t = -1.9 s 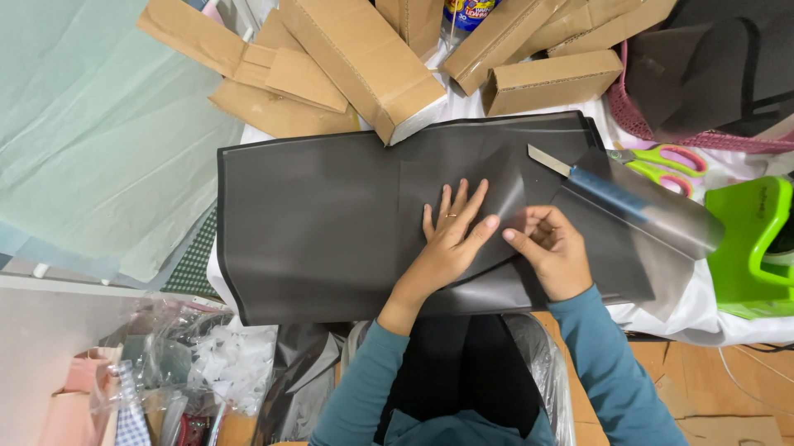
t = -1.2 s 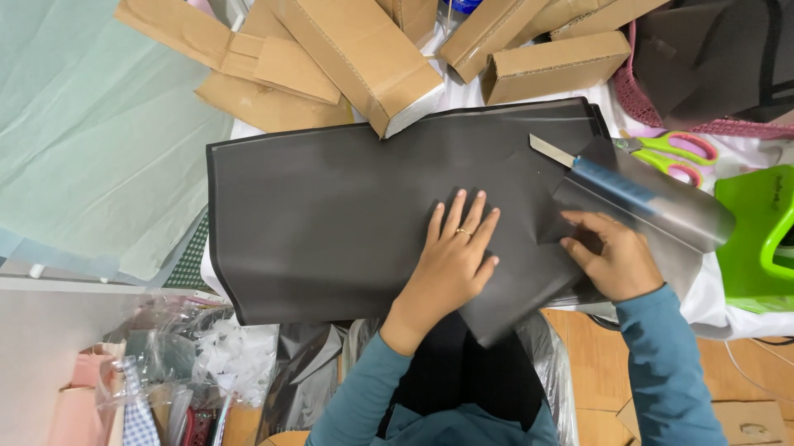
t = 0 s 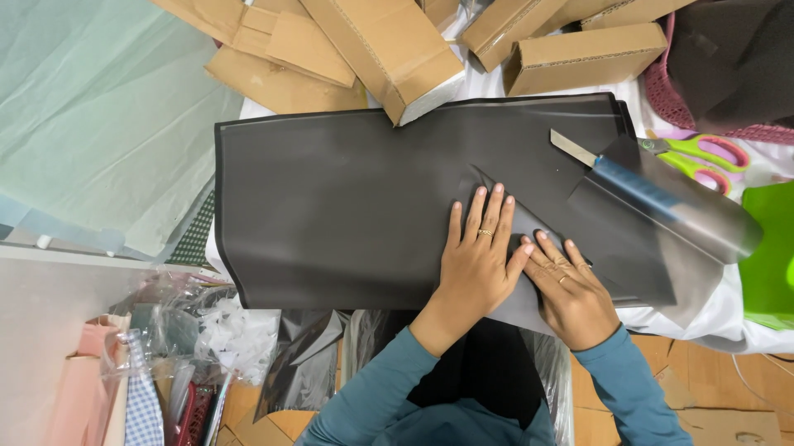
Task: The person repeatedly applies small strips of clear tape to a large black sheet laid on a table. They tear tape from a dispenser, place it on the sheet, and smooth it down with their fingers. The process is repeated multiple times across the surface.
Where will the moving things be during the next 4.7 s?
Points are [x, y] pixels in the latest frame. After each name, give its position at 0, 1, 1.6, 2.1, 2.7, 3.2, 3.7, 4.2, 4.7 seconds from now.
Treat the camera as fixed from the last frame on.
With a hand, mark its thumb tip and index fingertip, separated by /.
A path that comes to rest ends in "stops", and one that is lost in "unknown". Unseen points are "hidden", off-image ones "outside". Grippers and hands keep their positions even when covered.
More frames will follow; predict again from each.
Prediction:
strip of clear tape: hidden hidden hidden hidden hidden outside [714, 295] [609, 267] [517, 241]
left hand: [529, 246]/[512, 199] [510, 223]/[484, 180] [516, 235]/[484, 181] [522, 243]/[485, 182] [520, 243]/[485, 182] [519, 243]/[483, 182] [520, 243]/[482, 180] [527, 240]/[480, 185] [508, 218]/[481, 186]
right hand: [539, 273]/[518, 257] [542, 278]/[514, 264] [540, 289]/[523, 273] outside outside outside outside [554, 248]/[570, 220] [533, 245]/[551, 212]

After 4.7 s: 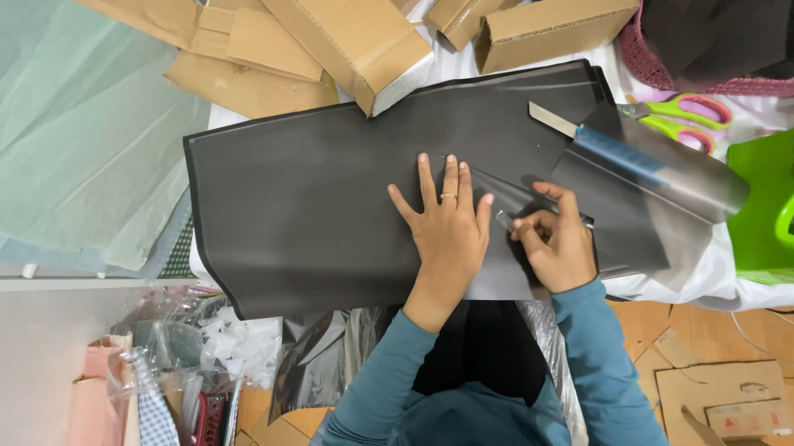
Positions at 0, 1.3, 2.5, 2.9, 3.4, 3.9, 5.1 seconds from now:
translucent black wrapping sheet with dark border: [515, 235] [522, 229] [530, 228] [531, 224] [530, 229] [531, 227] [547, 236]
left hand: [493, 198]/[463, 168] [505, 206]/[462, 168] [466, 187]/[461, 167] [469, 195]/[462, 162] [478, 197]/[465, 161] [513, 225]/[465, 161] [522, 235]/[466, 158]
right hand: [522, 222]/[536, 188] [494, 287]/[501, 256] [526, 263]/[510, 240] [539, 259]/[524, 240] [545, 261]/[561, 234] [553, 267]/[580, 235] outside

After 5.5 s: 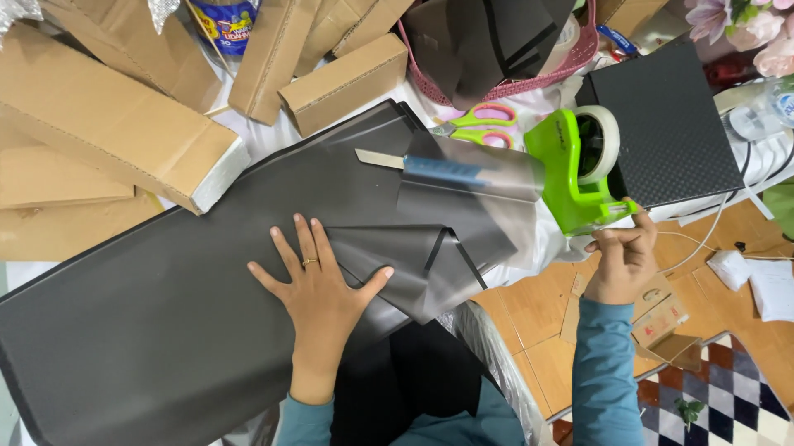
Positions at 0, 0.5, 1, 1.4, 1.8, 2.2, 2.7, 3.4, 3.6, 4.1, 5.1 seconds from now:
translucent black wrapping sheet with dark border: [409, 263] [410, 264] [405, 261] [392, 263] [389, 260] [392, 259] [392, 261] [395, 262] [393, 266] [391, 263] [487, 183]
left hand: [391, 270]/[310, 220] [390, 269]/[309, 220] [392, 269]/[308, 222] [392, 273]/[310, 224] [389, 272]/[309, 223] [387, 271]/[309, 223] [358, 251]/[310, 222] [358, 254]/[312, 223] [357, 253]/[311, 223] [353, 251]/[305, 221] [346, 250]/[281, 226]
right hand: [604, 230]/[602, 243] [615, 226]/[615, 237] [621, 236]/[612, 238] [397, 256]/[385, 250] [394, 252]/[383, 212] [390, 250]/[388, 214] [372, 246]/[386, 204] [387, 255]/[379, 216] [386, 256]/[378, 215] [371, 247]/[380, 198] [529, 186]/[543, 155]

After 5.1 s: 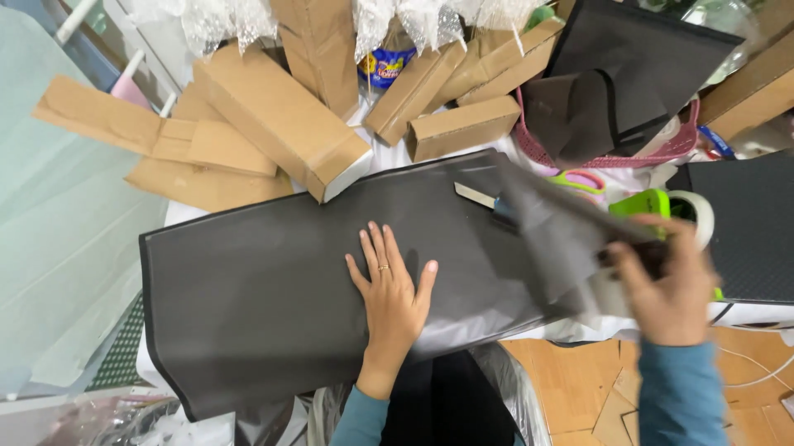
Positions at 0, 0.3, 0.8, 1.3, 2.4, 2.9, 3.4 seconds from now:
translucent black wrapping sheet with dark border: [573, 238] [596, 148] [556, 116] [578, 114] stops
small plain translucent black sheet: [559, 242] [559, 242] [559, 242] [559, 242] [527, 271] [519, 269] [733, 151]
left hand: [434, 264]/[385, 230] [436, 264]/[390, 230] [435, 262]/[392, 229] [405, 275]/[401, 242] [502, 346]/[492, 299] [507, 306]/[515, 270] [417, 286]/[423, 255]
right hand: [616, 249]/[636, 224] [646, 176]/[659, 133] [581, 118]/[582, 85] [538, 288]/[518, 256] [580, 309]/[571, 282] [607, 282]/[603, 267] outside

